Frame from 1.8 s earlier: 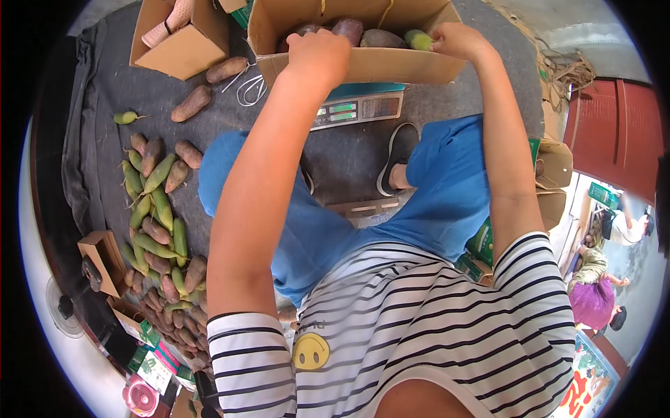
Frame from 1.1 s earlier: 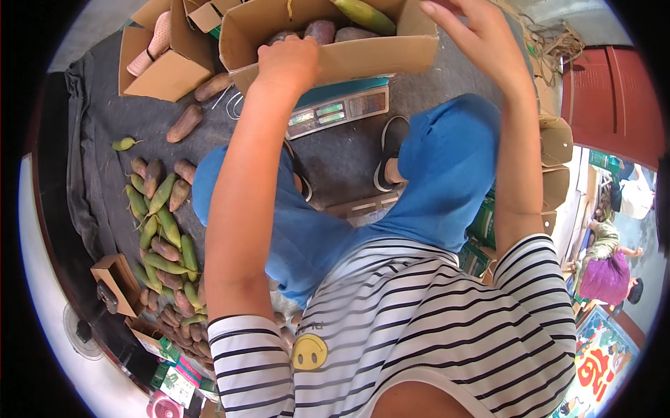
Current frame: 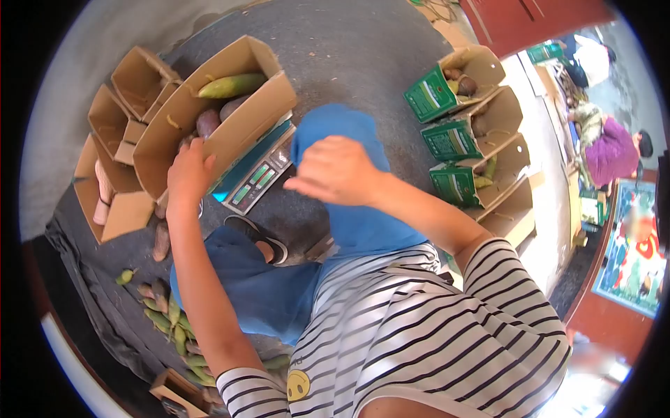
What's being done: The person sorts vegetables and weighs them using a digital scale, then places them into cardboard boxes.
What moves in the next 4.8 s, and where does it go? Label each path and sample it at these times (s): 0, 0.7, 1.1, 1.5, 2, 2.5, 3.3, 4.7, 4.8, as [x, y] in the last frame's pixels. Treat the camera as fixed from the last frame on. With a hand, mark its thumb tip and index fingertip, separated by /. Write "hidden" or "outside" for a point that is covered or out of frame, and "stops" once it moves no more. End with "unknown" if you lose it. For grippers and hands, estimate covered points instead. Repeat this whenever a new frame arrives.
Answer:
green-printed cardboard box with yellow handles: [215, 120] [218, 123] [214, 123] [216, 121] [219, 122] [217, 122] [218, 121] [247, 90] [283, 58]
green radish: [230, 86] [230, 86] [230, 86] [230, 86] [230, 86] [230, 86] [230, 86] [282, 67] [322, 55]
left hand: [209, 158]/[198, 145] [218, 156]/[208, 134] [212, 157]/[201, 140] [207, 157]/[199, 147] [211, 159]/[203, 148] [210, 157]/[203, 149] [208, 158]/[200, 152] [236, 107]/[231, 103] [261, 55]/[269, 50]
right hand: [295, 189]/[310, 179] [320, 188]/[341, 183] [319, 179]/[339, 177] [313, 180]/[332, 177] [309, 178]/[332, 178] [413, 110]/[413, 108] [454, 113]/[459, 112] [265, 44]/[268, 40] [318, 25]/[322, 22]

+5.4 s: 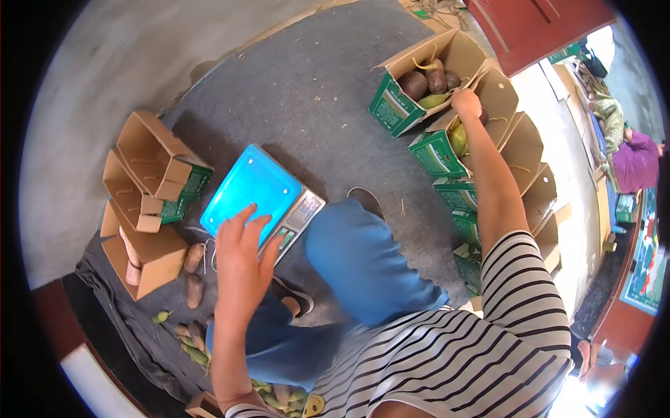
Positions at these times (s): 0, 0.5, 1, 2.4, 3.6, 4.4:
green-printed cardboard box with yellow handles: [427, 84] [411, 87] stops
green-printed cardboard box with yellow handles: [162, 155] [162, 155] [154, 171] [233, 193] stops
left hand: [277, 239]/[265, 218] [275, 260]/[269, 250] [251, 281]/[244, 269] [226, 246]/[217, 245] [227, 247]/[218, 241] [221, 258]/[218, 248]
right hand: [456, 88]/[460, 97] [238, 154]/[244, 146] [166, 195]/[155, 185] [531, 238]/[543, 227] [508, 228]/[520, 214] [370, 109]/[369, 75]

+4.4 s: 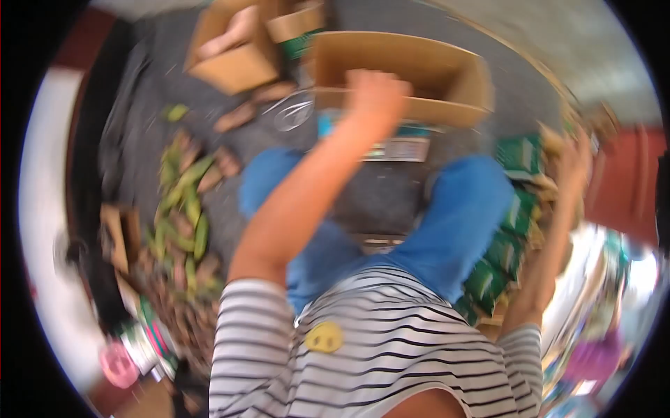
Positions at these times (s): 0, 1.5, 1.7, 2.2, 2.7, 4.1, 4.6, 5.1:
green-printed cardboard box with yellow handles: [400, 82] [385, 80] stops
large reddish sweet potato: hidden [205, 306] [205, 306] [205, 306] [214, 302] [256, 168] stops
left hand: [389, 102]/[394, 94] [301, 181]/[288, 152] [246, 217]/[230, 202] [250, 278]/[242, 278] [227, 300]/[229, 312] [213, 254]/[209, 265] [200, 271]/[202, 282] [205, 260]/[202, 266]
right hand: [561, 140]/[569, 128] [329, 263]/[257, 255] [261, 238]/[203, 229] [254, 196]/[242, 185] [242, 199]/[233, 189] [231, 206]/[225, 194] [227, 210]/[223, 197] [227, 211]/[221, 199]

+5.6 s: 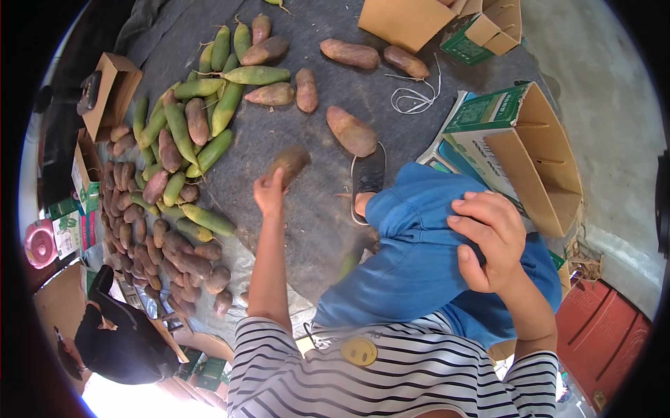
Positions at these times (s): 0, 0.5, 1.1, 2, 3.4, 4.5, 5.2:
green-printed cardboard box with yellow handles: [518, 155] [518, 155] [520, 154] [520, 156] [517, 155] [518, 152] [531, 164]
large reddish sweet potato: [352, 131] [352, 131] [352, 131] [351, 155] [498, 148] stops
brown sweet potato: [286, 168] [500, 100] [526, 173] stops
small reddish sweet potato: [306, 90] [306, 90] [306, 90] [306, 90] [306, 90] [332, 81] [518, 123]
left hand: [279, 169]/[267, 174] [505, 122]/[479, 86] [486, 98]/[476, 79] [365, 159]/[360, 158] [326, 117]/[308, 105] [350, 93]/[329, 97] [538, 130]/[524, 88]
right hand: [461, 246]/[456, 221] [537, 205]/[553, 178] [536, 200]/[540, 192] [537, 199]/[542, 196] [532, 201]/[534, 194] stops

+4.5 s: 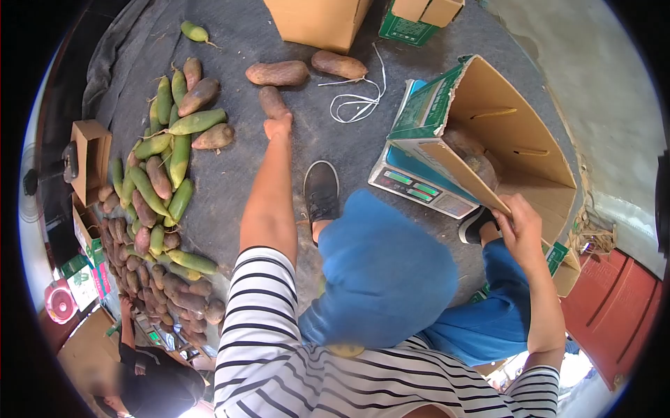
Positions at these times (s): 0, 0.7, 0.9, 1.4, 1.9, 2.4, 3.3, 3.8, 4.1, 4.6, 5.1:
green-printed cardboard box with yellow handles: [487, 141] [513, 158] [499, 154] [482, 146] [477, 149] [474, 148] [525, 171] [521, 173] [509, 173] [507, 172] [494, 174]
small reddish sweet potato: [273, 103] [478, 107] [495, 154] [495, 154] [495, 154] [495, 154] [495, 154] hidden hidden hidden hidden
tapered brownish sweet potato: [215, 137] [215, 137] [215, 137] [210, 139] [206, 169] [210, 173] [471, 102] [486, 143] stops
left hand: [290, 114]/[272, 122] [452, 149]/[428, 75] [373, 116]/[357, 92] [240, 153]/[227, 131] [224, 174]/[208, 157] [220, 171]/[213, 183] [502, 173]/[508, 100] [448, 192]/[478, 164] [419, 234]/[433, 207] [331, 261]/[323, 247] [327, 271]/[321, 255]

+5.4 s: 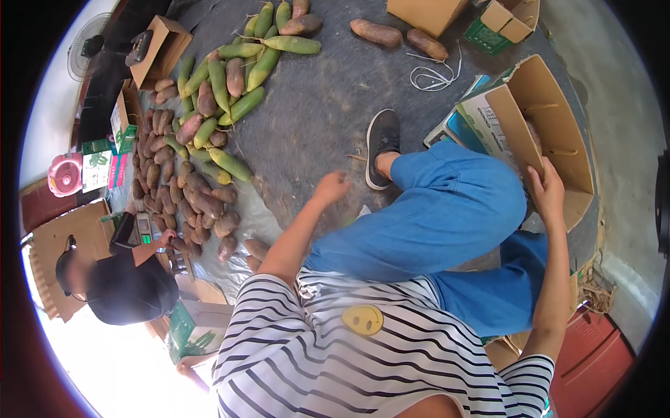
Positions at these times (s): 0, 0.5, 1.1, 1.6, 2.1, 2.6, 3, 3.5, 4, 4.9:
green-printed cardboard box with yellow handles: [526, 138] [522, 136] [544, 133] [565, 155] [563, 156] [565, 160] [570, 166] [572, 167] stops
left hand: [347, 183]/[340, 176] [353, 153]/[346, 145] [595, 280]/[624, 255] [566, 182]/[572, 175] [549, 181]/[556, 175] [542, 186]/[553, 174] [562, 172]/[571, 158] [564, 171]/[572, 155] [565, 169]/[574, 153] [566, 160]/[573, 142]
right hand: [532, 168]/[537, 157] [531, 165]/[535, 155] [535, 172]/[541, 158] [541, 189]/[546, 174] unknown

